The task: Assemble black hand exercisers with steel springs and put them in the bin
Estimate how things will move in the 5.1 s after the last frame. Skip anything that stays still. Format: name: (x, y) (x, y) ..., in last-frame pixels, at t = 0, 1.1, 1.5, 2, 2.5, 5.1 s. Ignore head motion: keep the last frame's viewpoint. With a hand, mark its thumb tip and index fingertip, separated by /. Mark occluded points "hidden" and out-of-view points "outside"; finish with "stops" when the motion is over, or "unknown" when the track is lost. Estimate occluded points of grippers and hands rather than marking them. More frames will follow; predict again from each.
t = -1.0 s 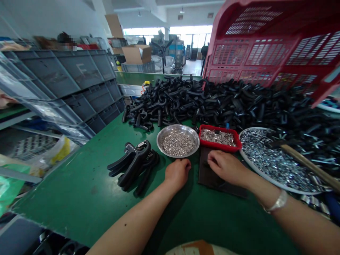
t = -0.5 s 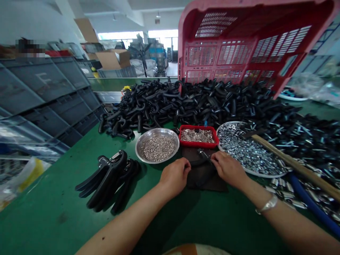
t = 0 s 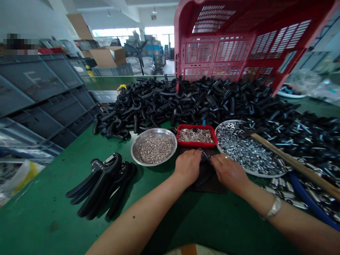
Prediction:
black hand exerciser: (205, 167) (210, 168) (205, 165) (212, 168) (205, 166) (92, 175)
wooden-handled hammer: (287, 159) (287, 159) (287, 159) (295, 152) (264, 182) (249, 138)
left hand: (200, 158)/(200, 158) (207, 159)/(207, 157) (207, 162)/(212, 160) (210, 180)/(214, 161) (200, 177)/(207, 161) (84, 172)/(84, 172)
right hand: (216, 164)/(211, 162) (221, 174)/(211, 163) (260, 164)/(260, 154) (299, 169)/(299, 164) (281, 201)/(274, 176) (209, 180)/(200, 171)

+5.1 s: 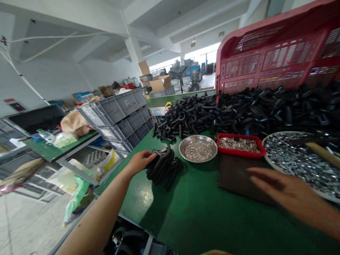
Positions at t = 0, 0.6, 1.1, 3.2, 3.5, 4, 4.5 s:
bunch of black hand exercisers: (166, 168) (162, 166) (165, 182) (95, 248) (107, 244) hidden hidden
left hand: (158, 155)/(154, 158) (161, 157)/(165, 169) (171, 205)/(172, 188) (87, 212)/(105, 212) (87, 211)/(102, 212) unknown
right hand: (250, 177)/(242, 172) (165, 164)/(166, 168) (177, 165)/(171, 159) outside/(91, 244) outside (183, 201)/(179, 189) outside

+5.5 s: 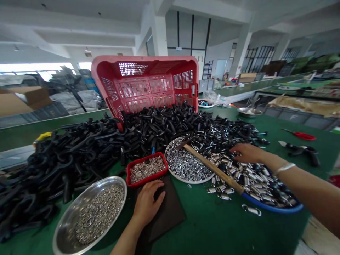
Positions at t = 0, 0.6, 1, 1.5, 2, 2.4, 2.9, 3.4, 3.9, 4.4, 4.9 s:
steel spring: hidden hidden (248, 150) (232, 164) (209, 161) (208, 165) (193, 167) (186, 176) (187, 175) (190, 170) (192, 170)
small metal eye nut: hidden hidden hidden hidden hidden hidden (187, 170) (183, 178) (185, 180) hidden hidden
left hand: (163, 192)/(165, 185) (163, 193)/(165, 186) (180, 170)/(181, 165) (186, 163)/(189, 161) (190, 165)/(190, 165) (187, 167)/(188, 166) (188, 169)/(186, 168) (185, 178)/(182, 178) (185, 178)/(181, 179) (148, 150)/(146, 150) (139, 137)/(140, 136)
right hand: (234, 152)/(233, 150) (241, 159)/(238, 156) (241, 153)/(246, 150) (230, 156)/(229, 158) (209, 161)/(207, 156) (208, 165)/(207, 161) (192, 166)/(192, 166) (185, 167)/(187, 174) (185, 172)/(186, 170) (187, 173)/(188, 172) (189, 170)/(190, 169)

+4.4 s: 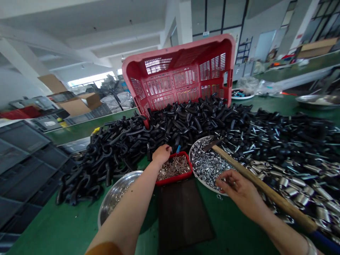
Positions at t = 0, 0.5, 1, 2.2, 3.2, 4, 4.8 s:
steel spring: (223, 181) (225, 180) (225, 180) (188, 188) (182, 183) (182, 187) (179, 183)
black slotted exerciser handle: hidden hidden (166, 155) (186, 209) (181, 210) stops
left hand: (172, 148)/(171, 148) (163, 135)/(164, 133) (165, 159)/(165, 150) (183, 186)/(191, 194) (178, 183)/(185, 193) (179, 185)/(190, 194) (181, 185)/(186, 191)
right hand: (219, 183)/(219, 181) (221, 180)/(222, 178) (222, 181)/(223, 178) (188, 184)/(192, 181) (220, 171)/(217, 170) (189, 193)/(181, 186) (243, 153)/(234, 152)

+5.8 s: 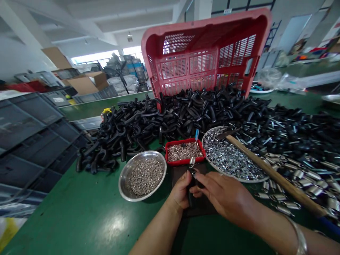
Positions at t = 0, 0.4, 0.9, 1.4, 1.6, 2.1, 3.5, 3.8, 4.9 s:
wooden-handled hammer: (266, 168) (266, 168) (266, 168) (266, 168) (266, 168) (266, 168) (256, 158) (257, 158) (236, 188)
steel spring: (192, 161) (190, 164) (188, 159) (188, 161) (187, 161) (194, 163) (204, 177) stops
black slotted exerciser handle: (191, 188) (188, 181) (189, 173) (190, 172) (189, 171) (194, 174) (188, 180) (188, 180) (190, 181)
adjusting screw with black knob: (199, 183) (194, 190) (200, 168) (202, 170) (200, 169) (203, 177) (198, 188) stops
left hand: (190, 173)/(197, 174) (184, 181)/(192, 182) (199, 170)/(199, 168) (196, 167)/(195, 171) (196, 167)/(194, 171) (209, 183)/(201, 175) (184, 149)/(184, 150) (187, 155)/(189, 154) (202, 193)/(191, 173)
right hand: (206, 186)/(195, 175) (200, 195)/(190, 184) (204, 166)/(207, 182) (202, 170)/(204, 176) (202, 171)/(204, 173) (205, 169)/(206, 187) (254, 161)/(256, 157) (252, 159)/(255, 156) (250, 201)/(234, 183)

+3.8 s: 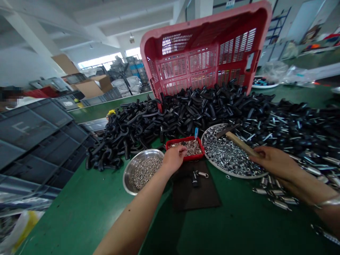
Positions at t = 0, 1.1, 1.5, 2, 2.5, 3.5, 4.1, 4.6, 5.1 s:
wooden-handled hammer: (254, 154) (229, 182) (229, 182) (253, 148) (273, 158) stops
steel spring: (202, 174) (202, 174) (202, 174) (200, 162) (201, 159) (201, 163) (200, 166) (198, 173) (197, 168)
black slotted exerciser handle: (186, 176) (189, 177) (188, 177) (191, 169) (194, 178) (198, 184) (195, 185) (196, 190) (197, 183)
adjusting screw with black knob: (195, 183) (195, 183) (195, 183) (201, 175) hidden hidden hidden hidden hidden
black curved exerciser handle: hidden hidden hidden hidden hidden (185, 165) (184, 164) (188, 177) (183, 184)
left hand: (185, 152)/(188, 151) (198, 188)/(189, 170) (198, 187)/(188, 170) (205, 182)/(188, 167) (149, 143)/(146, 143) (187, 166)/(190, 163) (183, 162)/(188, 161) (186, 168)/(192, 175) (212, 192)/(190, 165)
right hand: (250, 155)/(253, 153) (243, 195)/(228, 178) (239, 192)/(226, 176) (233, 163)/(229, 161) (196, 161)/(197, 165) (195, 168)/(194, 163) (193, 169)/(194, 166) (190, 176)/(191, 179) (189, 167)/(184, 171)

